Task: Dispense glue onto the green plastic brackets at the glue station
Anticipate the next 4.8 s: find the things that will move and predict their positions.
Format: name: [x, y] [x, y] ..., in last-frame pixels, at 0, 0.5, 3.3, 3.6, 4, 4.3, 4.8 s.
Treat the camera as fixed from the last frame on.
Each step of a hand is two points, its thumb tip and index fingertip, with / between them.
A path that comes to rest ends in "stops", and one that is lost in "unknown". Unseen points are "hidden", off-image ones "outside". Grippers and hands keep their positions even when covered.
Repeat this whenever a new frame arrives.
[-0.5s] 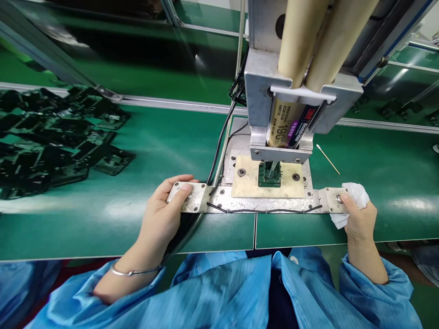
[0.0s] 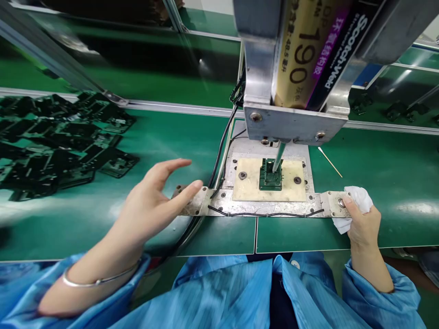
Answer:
green plastic bracket: [271, 175] [271, 177] [221, 90] stops
green plastic bracket: [119, 164] [119, 164] [122, 175] [164, 186] [245, 206] [271, 187] [271, 173]
left hand: [205, 184]/[194, 165] [279, 186]/[274, 167] [129, 174]/[122, 158] unknown

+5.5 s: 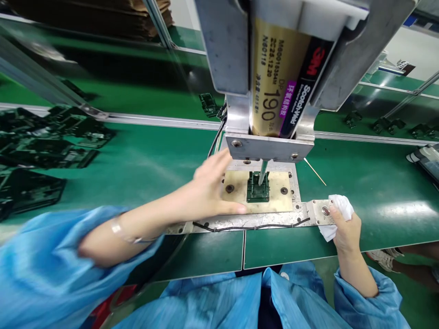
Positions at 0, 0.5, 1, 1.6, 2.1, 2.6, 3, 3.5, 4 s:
left hand: [245, 207]/[236, 154] [177, 207]/[176, 201] [173, 206]/[176, 202] stops

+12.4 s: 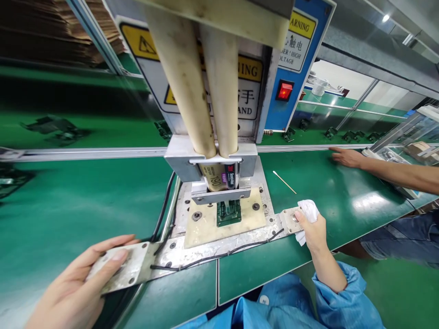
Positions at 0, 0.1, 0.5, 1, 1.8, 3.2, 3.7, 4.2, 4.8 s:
green plastic bracket: [228, 211] [228, 211] [228, 211] [228, 211] [228, 211] [132, 175] [151, 133] stops
green plastic bracket: [58, 131] [58, 131] [58, 131] [58, 131] [58, 131] [58, 131] [72, 134] [81, 136] [216, 235]

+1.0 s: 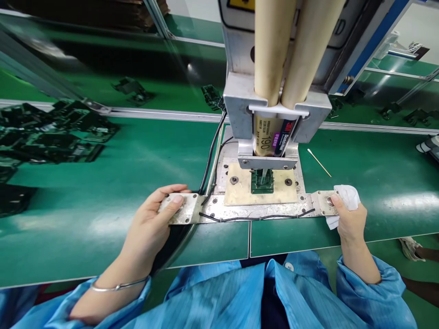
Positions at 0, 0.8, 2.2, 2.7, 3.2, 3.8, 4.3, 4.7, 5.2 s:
green plastic bracket: [262, 181] [262, 181] [178, 132] [194, 96] stops
green plastic bracket: [133, 90] [133, 90] [133, 90] [136, 90] [138, 90] [251, 199] [263, 178] stops
left hand: [185, 195]/[183, 189] [187, 194]/[185, 188] [184, 131]/[180, 118] [164, 78]/[146, 64] [158, 88]/[146, 82] [260, 203]/[258, 186] [260, 194]/[253, 158] [195, 192]/[193, 185] [187, 193]/[186, 186]

